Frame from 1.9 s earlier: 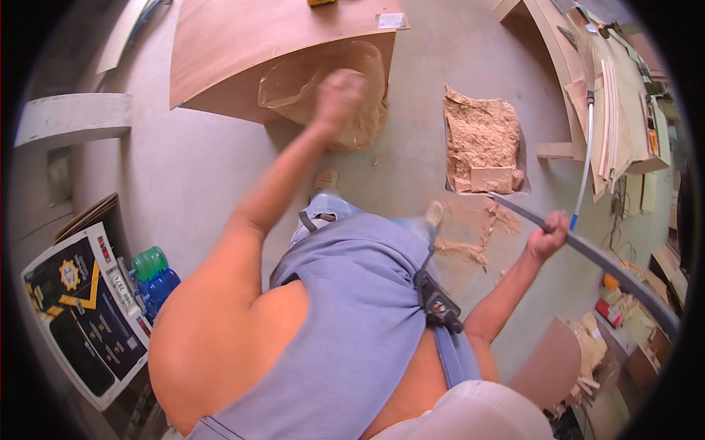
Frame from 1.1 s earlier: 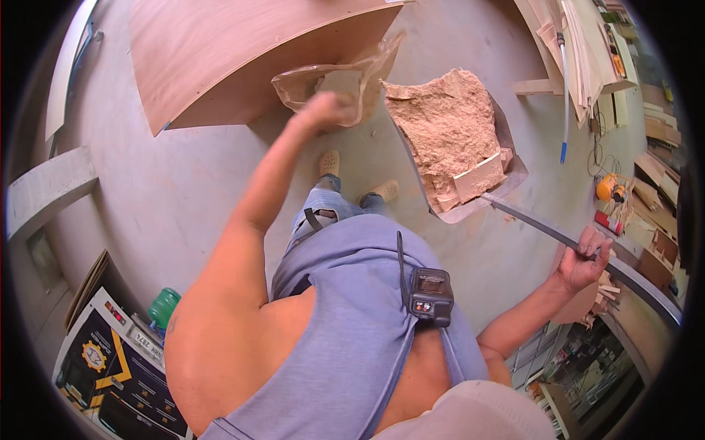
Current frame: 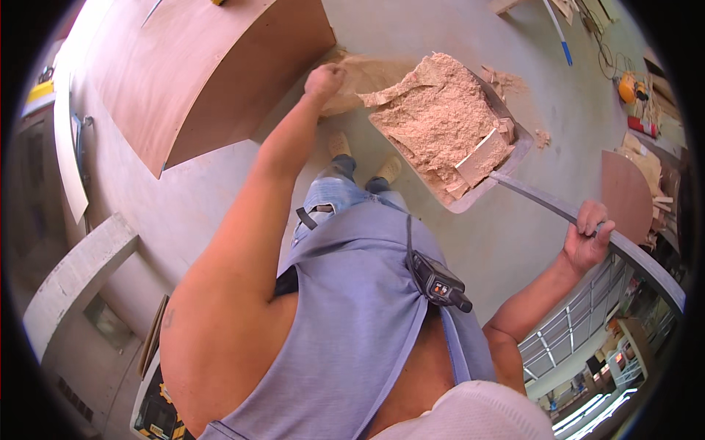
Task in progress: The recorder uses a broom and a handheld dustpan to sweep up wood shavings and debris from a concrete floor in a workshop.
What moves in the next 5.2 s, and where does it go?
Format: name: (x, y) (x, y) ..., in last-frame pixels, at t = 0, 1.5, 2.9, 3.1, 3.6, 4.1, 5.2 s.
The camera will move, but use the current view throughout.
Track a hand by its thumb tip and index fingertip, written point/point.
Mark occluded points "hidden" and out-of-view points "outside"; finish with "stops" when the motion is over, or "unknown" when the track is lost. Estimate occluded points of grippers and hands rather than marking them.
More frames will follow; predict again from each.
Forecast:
long-handled metal dustpan: (479, 165) (467, 158) (473, 157) (479, 156) (487, 153) (485, 150) (500, 159)
translucent plastic bag: (358, 79) (301, 66) (363, 70) (388, 66) (403, 70) (382, 75) (408, 77)
left hand: (343, 71)/(340, 71) (322, 69)/(319, 58) (351, 36)/(345, 41) (379, 39)/(374, 44) (407, 42)/(398, 36) (332, 63)/(329, 72) (396, 58)/(393, 60)
right hand: (614, 229)/(592, 236) (622, 211)/(597, 226) (616, 249)/(590, 248) (623, 236)/(597, 238) (623, 205)/(597, 212) (622, 196)/(596, 208) (614, 160)/(595, 179)

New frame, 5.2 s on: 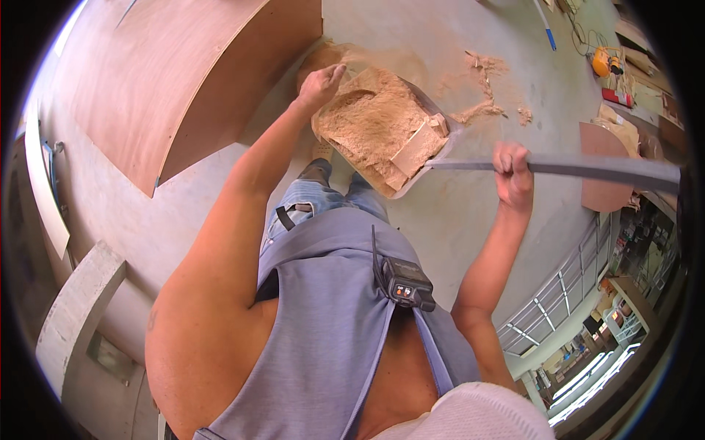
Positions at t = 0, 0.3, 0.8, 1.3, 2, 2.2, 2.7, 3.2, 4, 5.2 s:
long-handled metal dustpan: (421, 156) (418, 176) (413, 184) (366, 135) (370, 146) (414, 130) (402, 117) (388, 154) (417, 91) (416, 20)
straw broom with blue-tipped handle: (543, 20) (543, 20) (543, 20) (543, 20) (543, 20) (543, 20) (543, 20) (543, 20) hidden outside
translucent plastic bag: (352, 82) (360, 106) (365, 122) (337, 98) (284, 96) (281, 101) (289, 96) (286, 93) (278, 101) (278, 101)
left hand: (342, 67)/(340, 67) (334, 99)/(333, 95) (326, 89)/(330, 86) (290, 66)/(297, 66) (212, 102)/(225, 102) (203, 113)/(213, 114) (289, 143)/(300, 149) (248, 128)/(253, 132) (410, 104)/(419, 120) (399, 50)/(403, 54)
right hand: (527, 153)/(513, 169) (496, 81)/(505, 116) outside/(338, 22) (247, 5)/(271, 13) unknown

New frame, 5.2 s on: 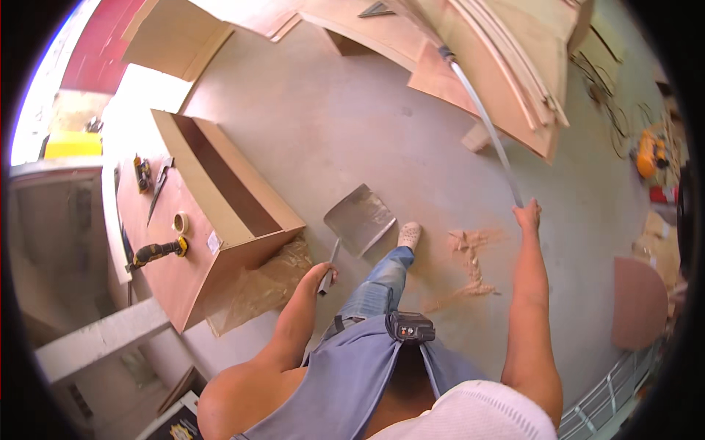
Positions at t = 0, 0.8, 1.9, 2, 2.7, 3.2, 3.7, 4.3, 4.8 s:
long-handled metal dustpan: (358, 222) (352, 240) (328, 293) (330, 292) (317, 290) (319, 299) (330, 324) (316, 357) (313, 375)
straw broom with blue-tipped handle: (463, 79) (493, 227) (404, 356) (406, 365) (388, 366) (371, 384) (414, 413) (399, 419) (352, 430)
left hand: (332, 265)/(334, 268) (335, 292)/(334, 296) (290, 322)/(285, 325) (291, 321)/(285, 323) (277, 317)/(272, 318) (279, 328)/(275, 330) (291, 357)/(288, 360) (290, 384)/(287, 386) (292, 400)/(293, 397)
right hand: (513, 207)/(533, 199) (479, 269)/(481, 271) (412, 357)/(409, 363) (412, 368)/(410, 372) (398, 361)/(397, 365) (390, 382)/(395, 384) (427, 400)/(431, 401) (433, 393)/(437, 393) (396, 401)/(403, 399)

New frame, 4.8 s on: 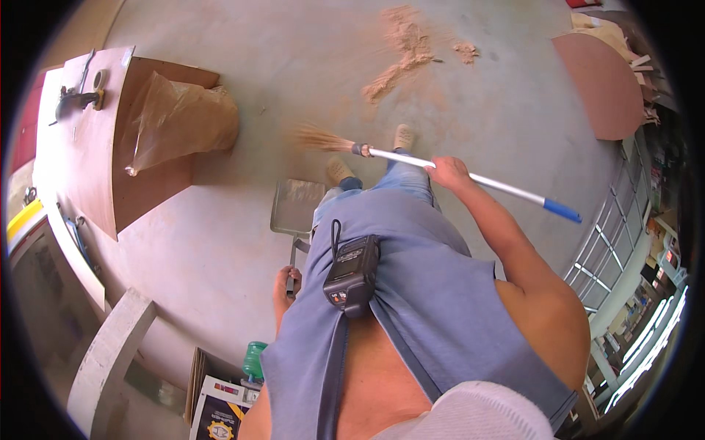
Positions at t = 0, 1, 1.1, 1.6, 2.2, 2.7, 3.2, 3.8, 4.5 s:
long-handled metal dustpan: (297, 209) (345, 128) (348, 124) (337, 148) (325, 205) (319, 182) (307, 155) (332, 96) (380, 64)
straw broom with blue-tipped handle: (386, 155) (477, 126) (495, 114) (417, 117) (450, 99) (326, 105) (446, 85) (418, 24) (467, 80)
left hand: (289, 272)/(291, 269) (327, 214)/(331, 219) (328, 210)/(332, 214) (335, 233)/(340, 237) (336, 261)/(340, 266) (336, 257)/(340, 262) (316, 230)/(317, 233) (317, 173)/(317, 177) (347, 105)/(347, 109)
right hand: (430, 167)/(438, 165) (511, 138)/(515, 137) (522, 133)/(526, 134) (463, 146)/(462, 145) (496, 130)/(502, 133) (368, 108)/(376, 108) (483, 114)/(491, 121) (441, 52)/(444, 58) (491, 129)/(493, 132)

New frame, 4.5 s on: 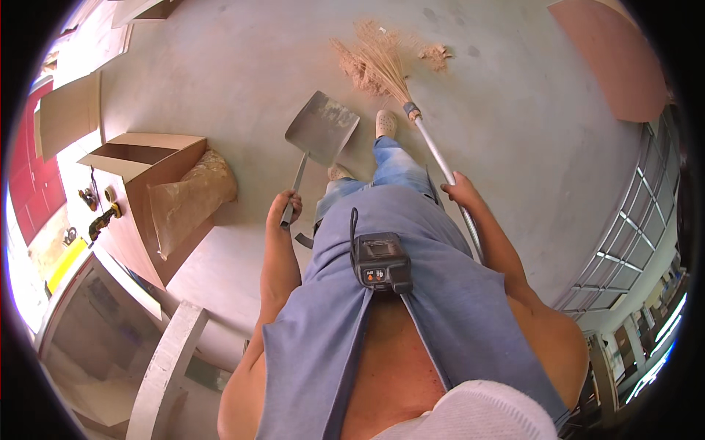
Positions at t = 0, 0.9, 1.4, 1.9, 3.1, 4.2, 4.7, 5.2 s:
long-handled metal dustpan: (321, 131) (339, 96) (323, 89) (316, 99) (305, 94) (294, 98) (305, 115) (347, 130)
straw broom with blue-tipped handle: (420, 124) (467, 122) (383, 162) (437, 90) (400, 70) (368, 170) (480, 153) (472, 148)
left hand: (294, 188)/(293, 194) (314, 122)/(310, 125) (328, 106)/(325, 108) (300, 133)/(298, 138) (307, 111)/(306, 110) (302, 113)/(300, 114) (274, 149)/(270, 153) (316, 151)/(312, 153)
right hand: (444, 185)/(450, 183) (471, 168)/(478, 154) (419, 220)/(419, 196) (463, 160)/(465, 129) (433, 114)/(426, 89) (399, 241)/(396, 211) (470, 211)/(484, 190) (466, 187)/(470, 168)

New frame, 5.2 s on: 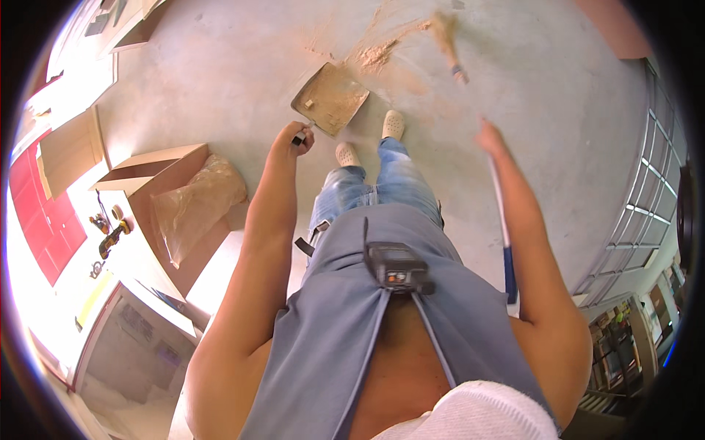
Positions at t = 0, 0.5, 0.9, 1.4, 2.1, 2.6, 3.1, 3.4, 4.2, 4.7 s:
long-handled metal dustpan: (328, 100) (325, 101) (334, 98) (320, 106) (291, 131) (295, 126) (286, 136) (288, 136) (288, 141) (284, 145)
straw broom with blue-tipped handle: (467, 90) (421, 140) (441, 69) (410, 97) (383, 113) (418, 75) (369, 102) (361, 61) (470, 136) (381, 146)
left hand: (302, 129)/(298, 132) (325, 121)/(324, 121) (319, 134)/(319, 138) (310, 154)/(309, 158) (294, 150)/(293, 154) (288, 141)/(294, 139) (277, 167)/(282, 168) (273, 177)/(283, 179) (283, 180)/(284, 184) (274, 170)/(277, 170)
right hand: (472, 133)/(472, 113) (478, 209)/(466, 177) (470, 122)/(462, 98) (482, 163)/(465, 129) (450, 145)/(428, 126) (450, 136)/(447, 108) (440, 162)/(423, 129) (405, 98)/(393, 76) (473, 190)/(484, 168) (430, 222)/(427, 186)

